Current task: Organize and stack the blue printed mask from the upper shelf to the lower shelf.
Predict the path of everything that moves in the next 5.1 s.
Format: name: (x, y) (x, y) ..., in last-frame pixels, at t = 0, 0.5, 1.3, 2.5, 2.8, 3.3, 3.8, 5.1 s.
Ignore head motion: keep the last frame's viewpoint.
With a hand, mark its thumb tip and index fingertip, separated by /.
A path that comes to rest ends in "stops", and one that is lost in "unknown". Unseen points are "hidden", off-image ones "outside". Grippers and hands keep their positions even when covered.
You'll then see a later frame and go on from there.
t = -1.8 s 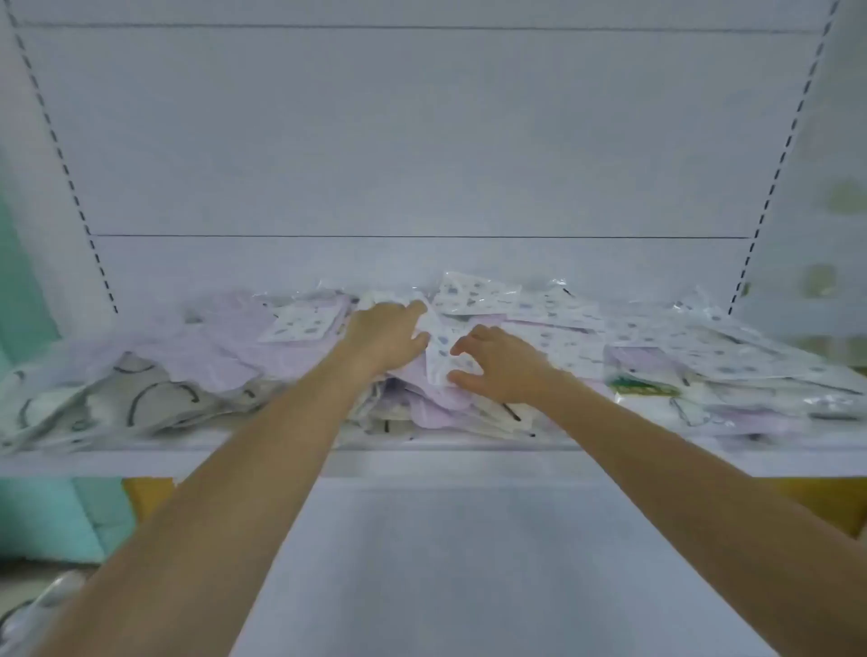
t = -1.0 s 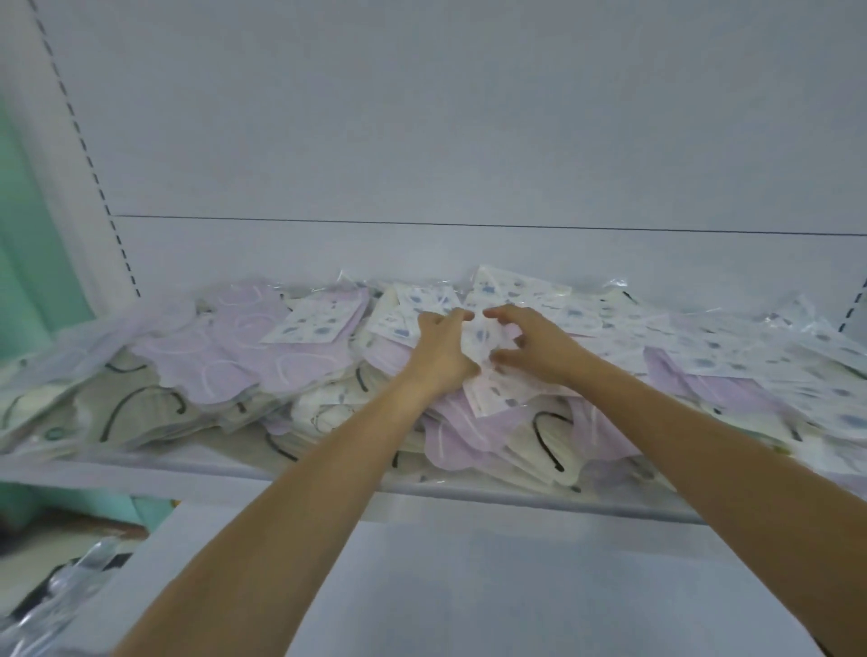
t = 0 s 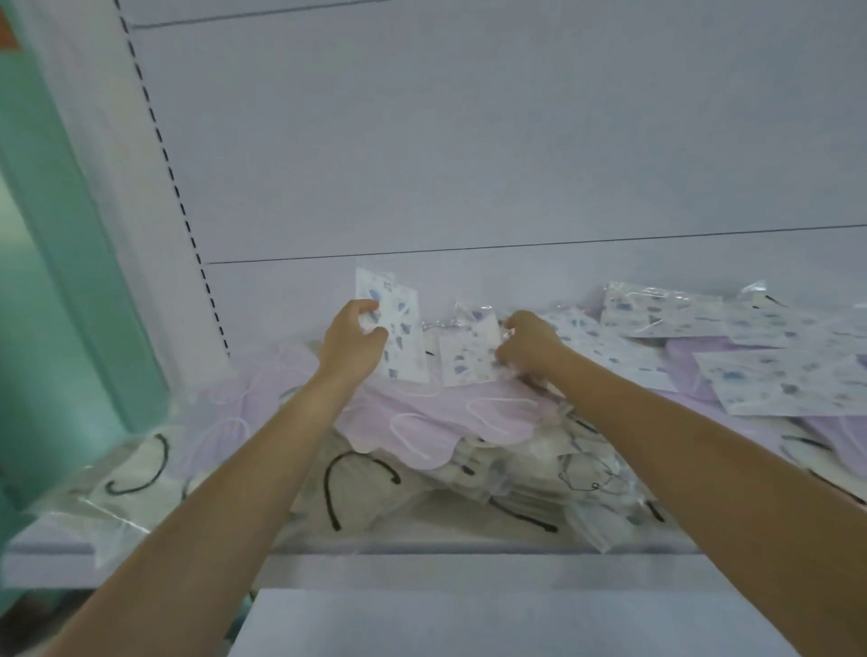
stack of blue printed masks: (393, 325) (460, 300) (502, 314) (600, 289) (611, 329) (571, 329) (641, 292) (656, 311)
left hand: (377, 326)/(376, 299) (448, 317)/(425, 270) (502, 289)/(488, 287) (594, 305)/(572, 263) (600, 336)/(594, 307) (569, 336)/(546, 312) (636, 306)/(609, 272) (660, 327)/(638, 286)
right hand: (498, 349)/(506, 322) (515, 289)/(521, 284) (601, 289)/(593, 271) (641, 294)/(637, 295) (705, 321)/(691, 286) (697, 300)/(673, 285) (692, 286)/(687, 284) (744, 336)/(730, 303)

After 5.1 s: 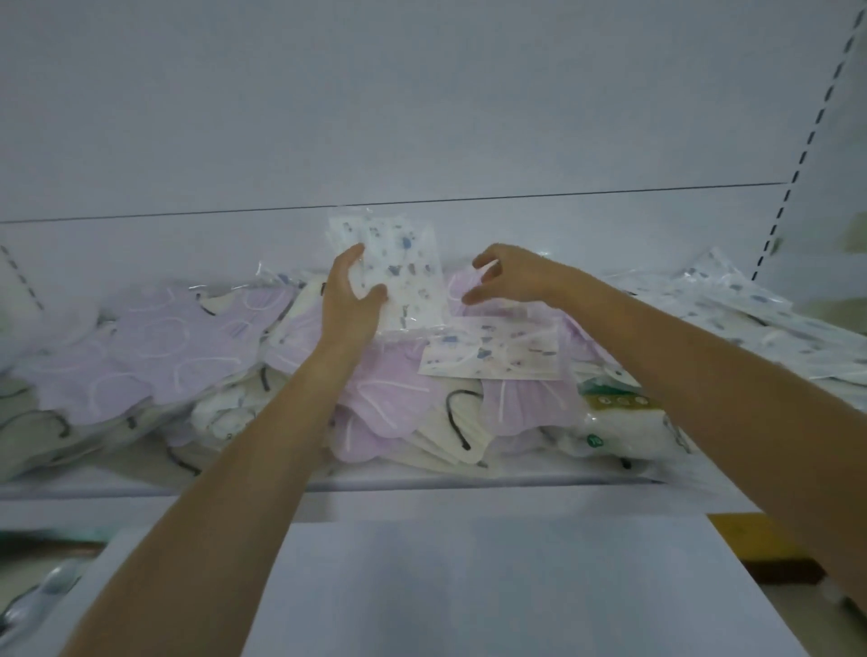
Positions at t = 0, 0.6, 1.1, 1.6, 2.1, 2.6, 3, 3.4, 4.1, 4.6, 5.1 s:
stack of blue printed masks: (393, 274) (362, 282) (415, 272) (81, 610) outside (159, 543) (166, 523) (165, 542) stops
left hand: (380, 290)/(367, 250) (350, 295)/(347, 268) (404, 277)/(378, 255) outside/(38, 569) outside (119, 577)/(138, 564) (129, 544)/(129, 528) outside/(23, 597) (192, 478)/(237, 441) (579, 433)/(577, 393) (611, 332)/(619, 302)
right hand: (459, 298)/(474, 266) (496, 317)/(484, 305) (449, 259)/(448, 252) (105, 616)/(149, 505) outside (168, 565)/(177, 547) (176, 550)/(206, 518) outside/(56, 615) (281, 420)/(281, 370) (691, 410)/(676, 372) (705, 323)/(692, 305)

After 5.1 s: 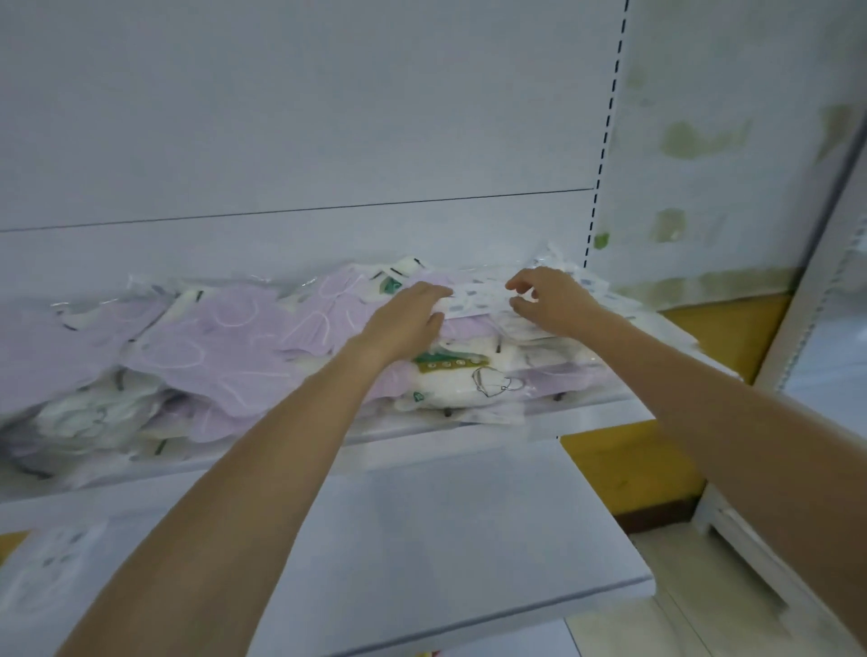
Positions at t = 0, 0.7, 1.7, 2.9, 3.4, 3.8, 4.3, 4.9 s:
stack of blue printed masks: (477, 295) (461, 283) (498, 256) (455, 268) (424, 261) (508, 244) (534, 259) (525, 268)
left hand: (441, 310)/(450, 287) (451, 264)/(460, 232) (484, 243)/(465, 231) (441, 273)/(421, 234) (409, 269)/(392, 241) (498, 241)/(478, 218) (505, 262)/(509, 232) (501, 275)/(499, 246)
right hand: (512, 298)/(507, 285) (560, 296)/(557, 270) (520, 239)/(516, 226) (552, 330)/(514, 307) (530, 275)/(525, 272) (527, 241)/(526, 231) (600, 280)/(605, 272) (591, 260)/(584, 259)

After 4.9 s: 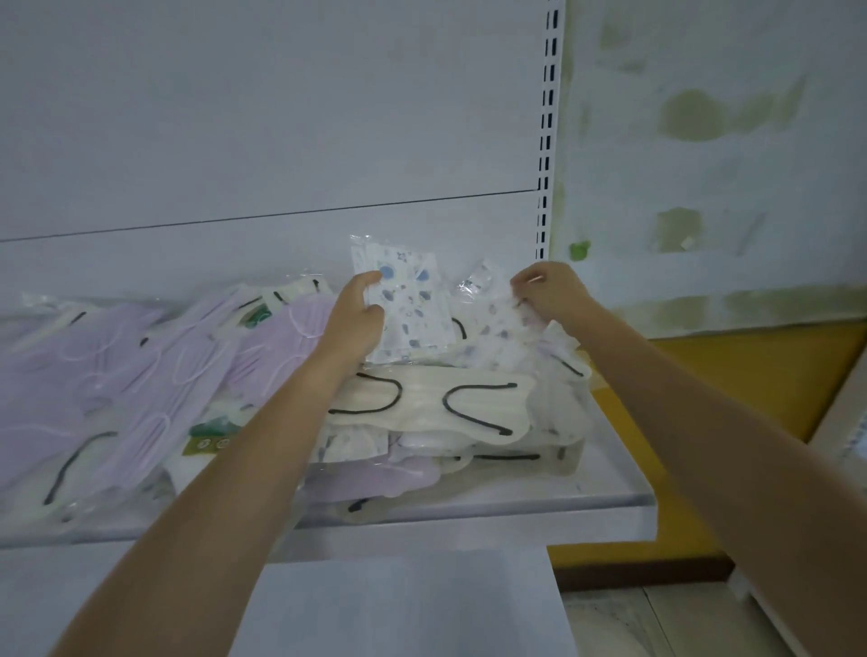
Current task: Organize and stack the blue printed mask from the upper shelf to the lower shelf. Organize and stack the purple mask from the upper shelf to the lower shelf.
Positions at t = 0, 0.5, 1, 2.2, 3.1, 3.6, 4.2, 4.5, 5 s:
stack of blue printed masks: (404, 301) (381, 258) (401, 286) outside outside outside stops
left hand: (370, 309)/(379, 269) (358, 257)/(361, 227) (372, 293)/(376, 248) outside outside outside outside outside outside
right hand: (515, 285)/(508, 284) (534, 140)/(527, 129) (513, 294)/(534, 281) outside outside outside outside outside outside

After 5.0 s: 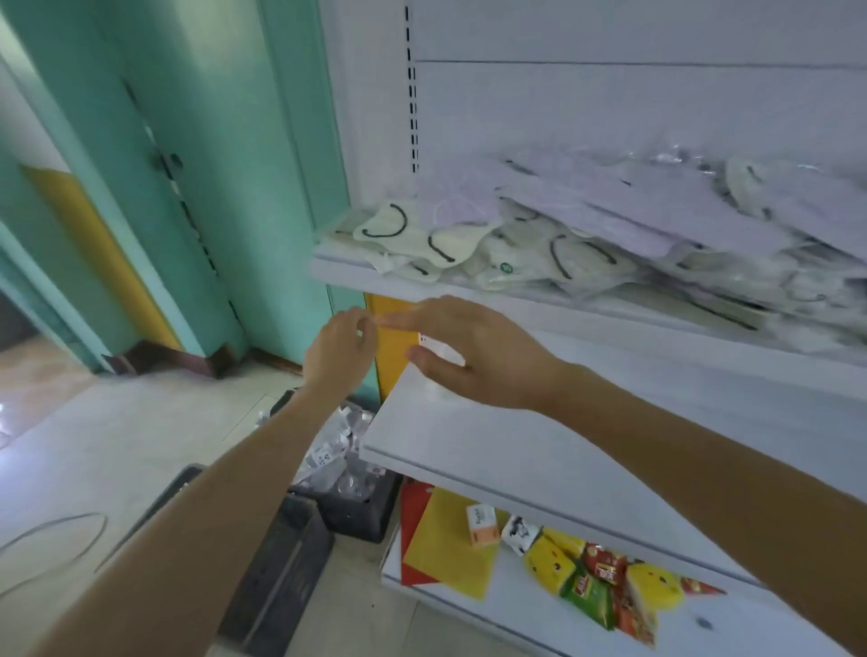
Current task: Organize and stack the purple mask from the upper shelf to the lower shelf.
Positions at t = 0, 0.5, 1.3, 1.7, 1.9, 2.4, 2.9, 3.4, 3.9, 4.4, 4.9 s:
stack of purple masks: (458, 192) (458, 192) (467, 179) (406, 158) (413, 151) (473, 109) (523, 155) (549, 148) (487, 144) (513, 146) (488, 149)
left hand: (363, 319)/(368, 318) (435, 173)/(440, 150) (448, 172)/(437, 143) (378, 142)/(369, 131) (389, 135)/(386, 131) (439, 110)/(442, 71) (487, 145)/(496, 118) (539, 111)/(518, 104) (445, 141)/(449, 106) (506, 111)/(489, 106) (451, 140)/(453, 112)
right hand: (409, 346)/(383, 319) (575, 188)/(560, 175) (529, 144)/(529, 135) (518, 162)/(507, 147) (539, 115)/(523, 96) (570, 167)/(570, 142) (612, 210)/(621, 174) (559, 102)/(584, 80) (576, 210)/(581, 169) (556, 129)/(599, 104) (593, 194)/(609, 164)

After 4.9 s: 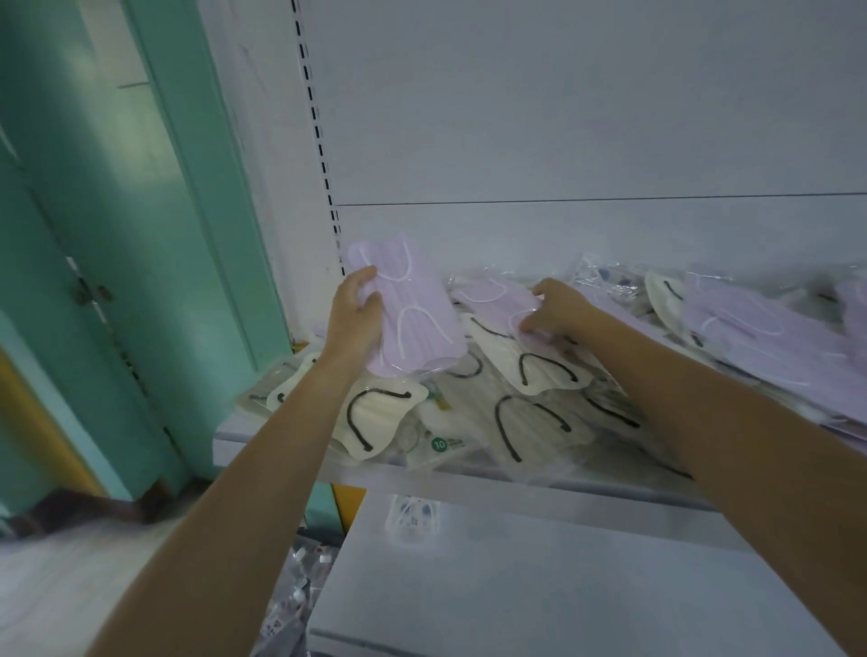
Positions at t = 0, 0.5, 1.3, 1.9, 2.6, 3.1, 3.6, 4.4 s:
stack of purple masks: (406, 306) (431, 289) (419, 293) (398, 338) outside (485, 538) (470, 511) (470, 528)
left hand: (371, 293)/(371, 264) (420, 256)/(397, 246) (393, 292)/(384, 251) (363, 320)/(333, 287) outside (453, 578)/(443, 540) (453, 552)/(447, 531) outside/(423, 607)
right hand: (524, 325)/(535, 292) (480, 273)/(503, 243) (630, 292)/(618, 267) (478, 340)/(490, 285) outside (502, 574)/(511, 547) (483, 533)/(489, 524) (441, 635)/(420, 567)

